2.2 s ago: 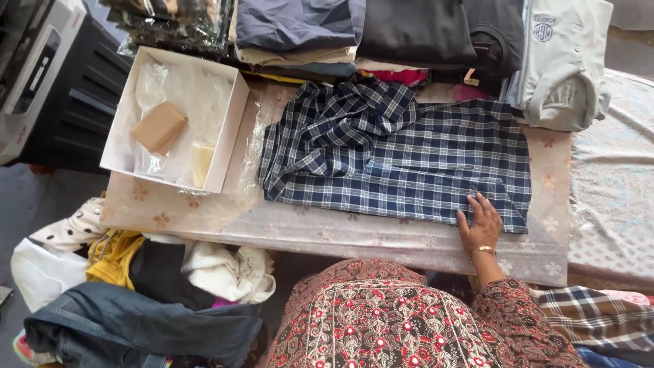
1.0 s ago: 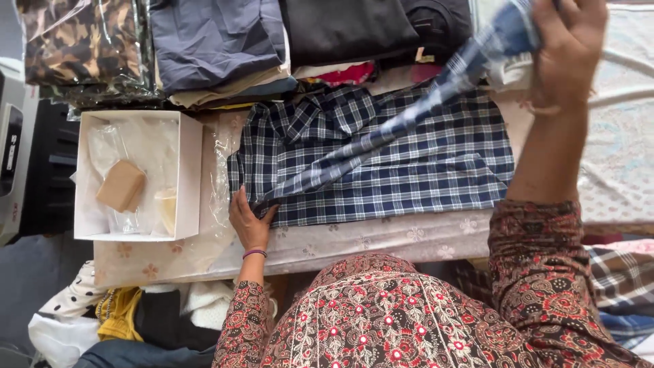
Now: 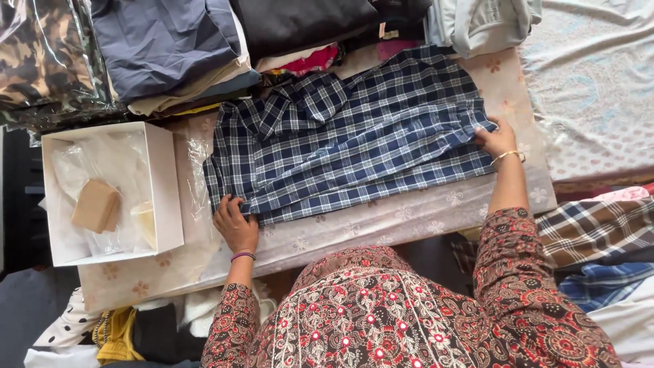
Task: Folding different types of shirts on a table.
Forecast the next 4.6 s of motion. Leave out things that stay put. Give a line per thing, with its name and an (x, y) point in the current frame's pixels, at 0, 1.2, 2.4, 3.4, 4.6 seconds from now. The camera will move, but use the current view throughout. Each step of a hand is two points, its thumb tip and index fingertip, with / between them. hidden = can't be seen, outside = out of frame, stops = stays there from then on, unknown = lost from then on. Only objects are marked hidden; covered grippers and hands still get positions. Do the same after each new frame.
navy and white plaid shirt: (349, 143) (359, 143) (353, 142) (347, 146) (352, 162)
left hand: (250, 214)/(241, 202) (311, 142)/(310, 139) (271, 197)/(259, 176) (260, 159)/(251, 154) (270, 206)/(268, 204)
right hand: (477, 127)/(486, 116) (481, 157)/(488, 146) (384, 172)/(388, 142) (399, 142)/(399, 132) (460, 140)/(458, 131)

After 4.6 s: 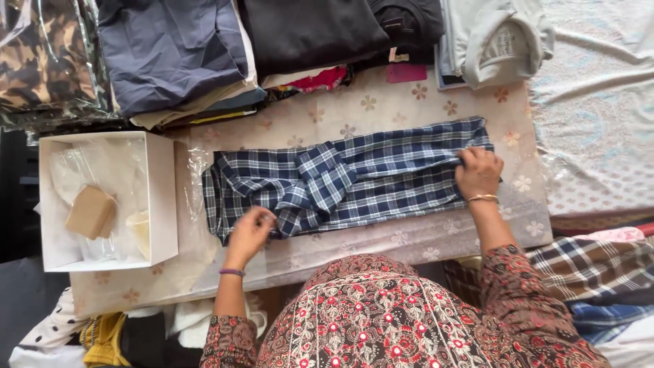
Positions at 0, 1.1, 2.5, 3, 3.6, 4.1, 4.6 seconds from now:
navy and white plaid shirt: (353, 179) (354, 184) (338, 186) (346, 181) (348, 183) (354, 180) (373, 178)
left hand: (270, 218)/(268, 215) (229, 176)/(224, 169) (249, 171)/(259, 174) (247, 171)/(256, 172) (234, 169)/(252, 174) (244, 178)/(241, 175) (329, 181)/(320, 158)
right hand: (460, 163)/(458, 154) (411, 153)/(424, 129) (398, 289)/(392, 281) (509, 150)/(509, 141) (530, 176)/(534, 177) (475, 140)/(478, 136) (421, 156)/(432, 133)

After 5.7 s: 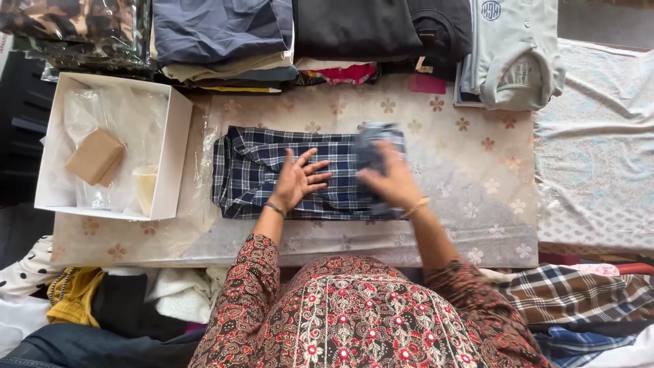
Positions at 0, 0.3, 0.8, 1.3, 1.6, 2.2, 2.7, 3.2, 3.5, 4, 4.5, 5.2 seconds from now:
navy and white plaid shirt: (312, 174) (298, 178) (299, 172) (296, 173) (300, 174) (302, 175) (329, 162) (329, 164) (329, 164) (329, 164) (326, 168) (331, 164)
left hand: (292, 151)/(317, 151) (274, 176)/(279, 168) (258, 171)/(238, 148) (280, 174)/(271, 150) (294, 175)/(287, 151) (293, 163)/(294, 153) (250, 158)/(241, 137) (290, 193)/(290, 168) (294, 198)/(285, 172) (273, 190)/(257, 182) (268, 171)/(267, 166) (275, 173)/(274, 168)
right hand: (363, 177)/(373, 143) (334, 184)/(340, 150) (348, 191)/(359, 164) (363, 175)/(366, 167) (358, 180)/(359, 166) (364, 211)/(336, 203) (396, 187)/(383, 177) (350, 230)/(342, 206) (360, 196)/(357, 173) (388, 148)/(395, 134) (368, 160)/(375, 144) (394, 202)/(400, 194)

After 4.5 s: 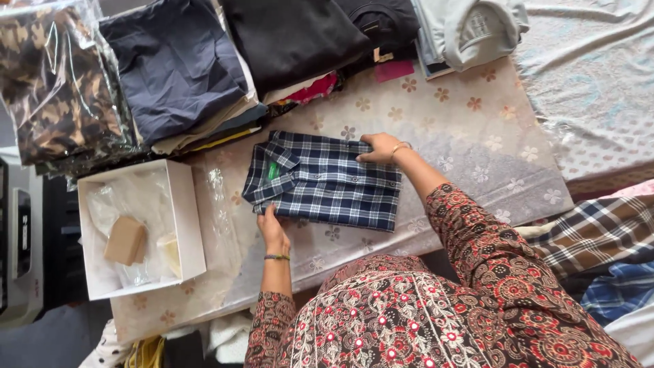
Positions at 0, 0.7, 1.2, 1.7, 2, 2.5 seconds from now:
navy and white plaid shirt: (325, 181) (329, 176) (366, 153) (376, 157) (377, 157) (390, 167)
left hand: (272, 203)/(270, 198) (279, 202)/(277, 198) (348, 243)/(353, 238) (318, 164)/(311, 159) (332, 164)/(322, 160) (347, 177)/(356, 172)
right hand: (358, 161)/(362, 143) (399, 192)/(406, 182) (431, 107)/(428, 88) (407, 196)/(407, 190) (384, 206)/(387, 197) (422, 200)/(416, 186)

